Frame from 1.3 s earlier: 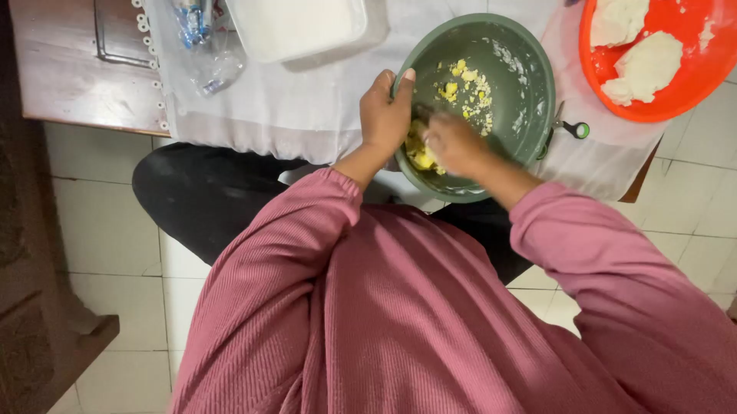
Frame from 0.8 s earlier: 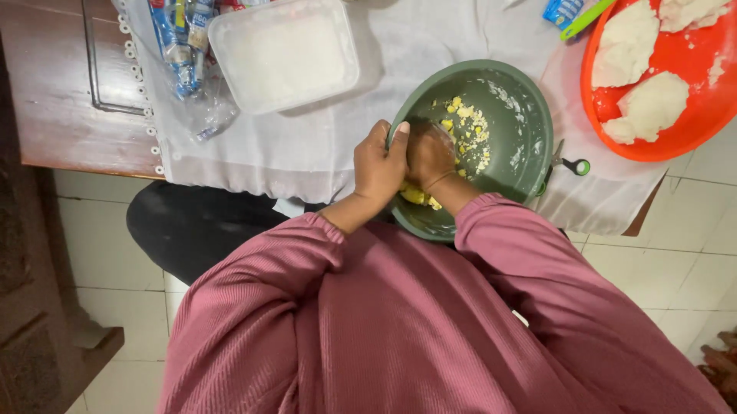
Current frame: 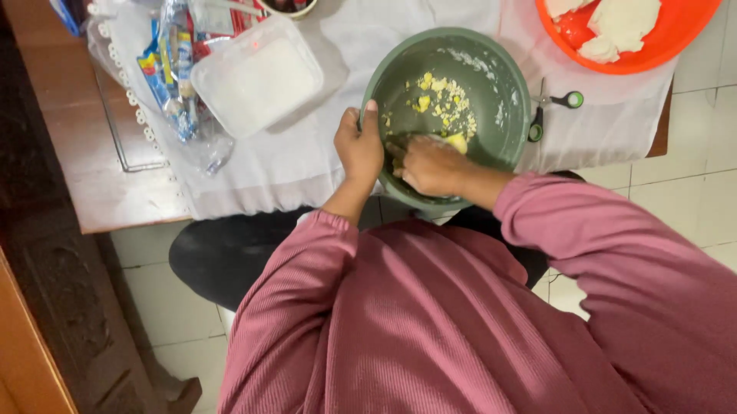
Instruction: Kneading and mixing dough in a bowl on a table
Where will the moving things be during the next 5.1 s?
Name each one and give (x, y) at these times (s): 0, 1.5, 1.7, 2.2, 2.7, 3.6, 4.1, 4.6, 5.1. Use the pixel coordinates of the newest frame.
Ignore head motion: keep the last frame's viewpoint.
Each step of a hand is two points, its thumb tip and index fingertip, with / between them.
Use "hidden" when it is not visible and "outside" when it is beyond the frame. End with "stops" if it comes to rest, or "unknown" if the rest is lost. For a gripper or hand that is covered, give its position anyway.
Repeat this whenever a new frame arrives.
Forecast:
green plastic mixing bowl: (447, 118) (425, 96) (423, 103) (431, 117) (432, 100) (429, 107) (435, 105) (430, 124) (430, 122)
yellow dough: (440, 154) (400, 148) (401, 156) (417, 166) (415, 154) (418, 154) (421, 137) (397, 118) (431, 136)
left hand: (370, 106)/(367, 126) (354, 111)/(353, 127) (352, 113)/(350, 129) (357, 111)/(350, 134) (359, 105)/(361, 121) (354, 102)/(349, 127) (360, 104)/(359, 122) (358, 109)/(351, 80) (357, 114)/(345, 89)
right hand: (393, 170)/(406, 165) (358, 126)/(360, 123) (362, 127)/(363, 118) (401, 150)/(406, 147) (369, 141)/(379, 133) (402, 175)/(395, 147) (377, 157)/(389, 148) (371, 154)/(383, 137) (416, 94)/(430, 103)

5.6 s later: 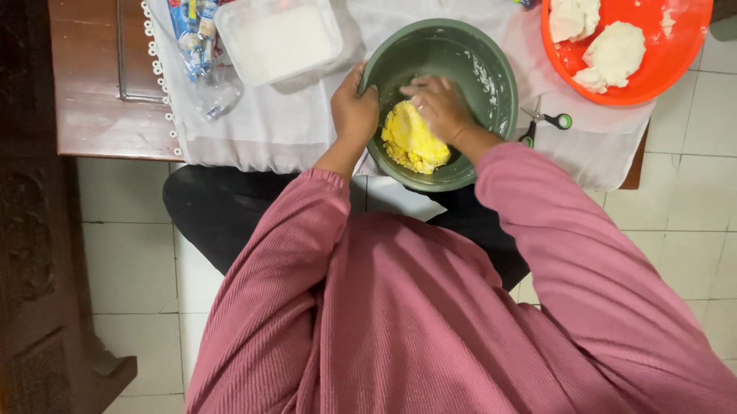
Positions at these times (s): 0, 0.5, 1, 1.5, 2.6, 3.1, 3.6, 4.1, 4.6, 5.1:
green plastic mixing bowl: (439, 105) (440, 92) (441, 102) (441, 90) (449, 94) (447, 86) stops
yellow dough: (415, 138) (402, 130) (412, 135) (407, 135) (413, 154) (415, 137) (416, 121) (402, 139) (402, 122) (403, 132)
left hand: (369, 88)/(369, 62) (372, 79)/(366, 58) (377, 82)/(366, 61) (375, 79)/(364, 58) (375, 78)/(370, 54) (379, 65)/(370, 48) (379, 84)/(368, 89) (375, 61)/(371, 79) (369, 64)/(363, 81) (379, 60)/(372, 77)
right hand: (422, 101)/(401, 91) (373, 110)/(374, 96) (401, 65)/(391, 100) (400, 138)/(409, 137) (391, 137)/(404, 145) (384, 117)/(396, 121) (418, 86)/(430, 85) (373, 89)/(381, 89) (393, 56)/(394, 89) (393, 129)/(403, 126)

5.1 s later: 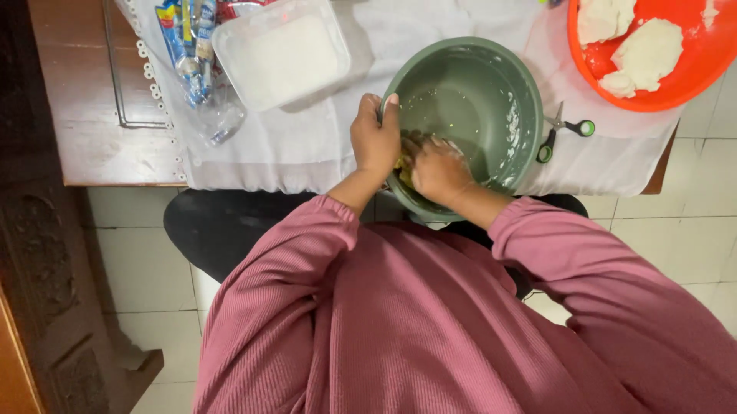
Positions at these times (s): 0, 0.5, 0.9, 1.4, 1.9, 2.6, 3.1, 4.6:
yellow dough: (416, 167) (421, 155) (431, 159) (422, 154) (421, 154) (433, 156) (428, 152) (428, 171)
left hand: (391, 99)/(384, 114) (386, 98)/(382, 114) (389, 105)/(379, 117) (395, 105)/(385, 113) (389, 106)/(379, 124) (398, 101)/(388, 114) (394, 123)/(386, 136) (397, 99)/(380, 116)
right hand: (406, 164)/(415, 159) (384, 132)/(399, 132) (432, 128)/(426, 120) (384, 136)/(394, 129) (411, 87)/(405, 117) (383, 146)/(396, 135) (411, 101)/(421, 109) (420, 144)/(419, 122)

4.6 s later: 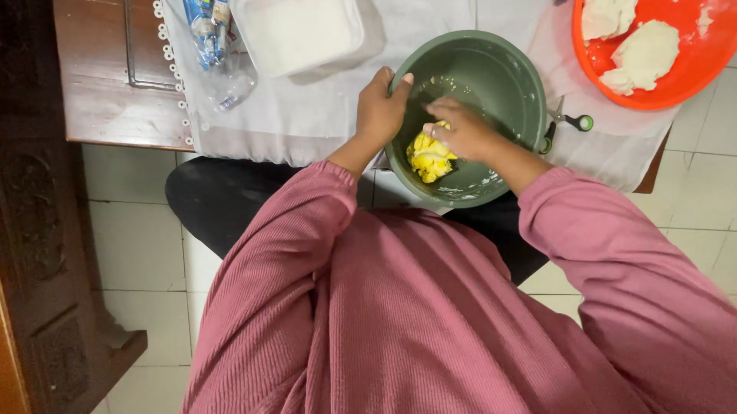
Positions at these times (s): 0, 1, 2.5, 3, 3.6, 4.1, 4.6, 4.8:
green plastic mixing bowl: (465, 118) (474, 117) (464, 87) (466, 76) (463, 91) (467, 80) (468, 92) (469, 93)
yellow dough: (431, 154) (436, 144) (434, 134) (439, 133) (433, 143) (438, 127) (448, 139) (440, 146)
left hand: (407, 77)/(390, 94) (409, 85)/(398, 100) (389, 61)/(384, 82) (395, 63)/(387, 82) (390, 61)/(383, 83) (397, 65)/(391, 78) (395, 58)/(384, 81) (395, 60)/(383, 82)
right hand: (425, 127)/(425, 106) (429, 92)/(439, 102) (414, 109)/(409, 87) (393, 88)/(399, 96) (417, 128)/(419, 104) (389, 122)/(400, 110) (418, 93)/(436, 102) (426, 132)/(429, 128)

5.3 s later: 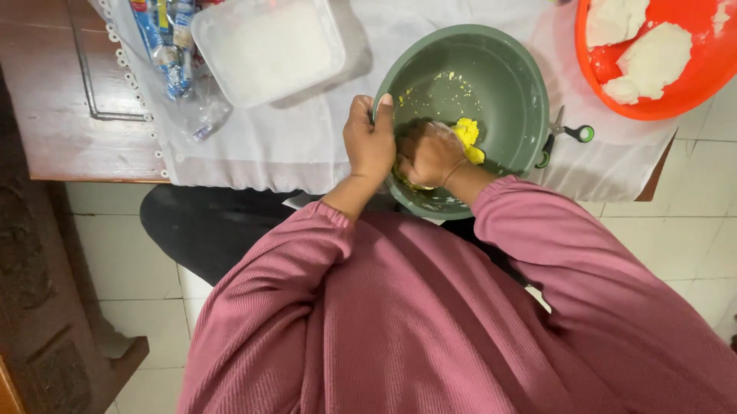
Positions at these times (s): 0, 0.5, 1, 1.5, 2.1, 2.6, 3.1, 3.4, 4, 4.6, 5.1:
green plastic mixing bowl: (461, 121) (456, 136) (457, 117) (460, 132) (463, 115) (467, 126) (468, 133) (467, 117) (459, 122) (463, 98) (456, 122)
yellow dough: (448, 148) (422, 162) (435, 161) (431, 153) (438, 157) (424, 168) (432, 174) (452, 153) (427, 149) (434, 153) (423, 150)
right hand: (395, 157)/(402, 148) (416, 130)/(418, 104) (391, 124)/(393, 110) (423, 78)/(422, 98) (397, 143)/(400, 132) (390, 122)/(390, 114) (417, 173)/(413, 138) (397, 158)/(407, 152) (425, 115)/(430, 103) (384, 117)/(388, 108) (411, 76)/(407, 104)

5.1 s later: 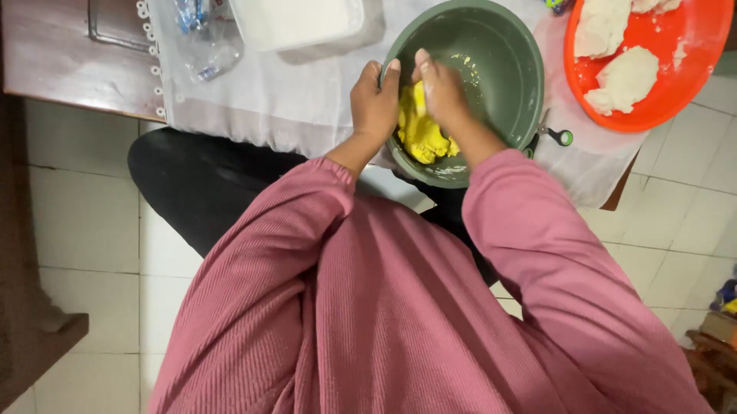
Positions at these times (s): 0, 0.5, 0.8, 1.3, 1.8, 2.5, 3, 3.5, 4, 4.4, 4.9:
green plastic mixing bowl: (462, 94) (465, 89) (469, 73) (469, 97) (473, 81) (459, 93) (466, 78) (462, 87) (471, 96) (474, 85) (475, 99)
yellow dough: (424, 127) (422, 142) (422, 135) (431, 133) (446, 124) (423, 116) (432, 138) (416, 134) (421, 143) (426, 136) (435, 130)
left hand: (393, 63)/(381, 89) (404, 61)/(390, 87) (404, 56)/(392, 81) (399, 60)/(382, 85) (407, 56)/(393, 80) (387, 70)/(382, 89) (398, 61)/(392, 80) (392, 62)/(385, 81) (406, 62)/(390, 86) (408, 59)/(399, 81) (408, 61)/(398, 78)
right hand: (423, 52)/(414, 82) (420, 138)/(424, 137) (397, 102)/(402, 86) (410, 77)/(420, 95) (398, 133)/(407, 129) (420, 83)/(431, 76) (400, 102)/(402, 83) (403, 77)/(402, 73) (422, 130)/(430, 133) (396, 94)/(405, 98) (422, 71)/(433, 90)

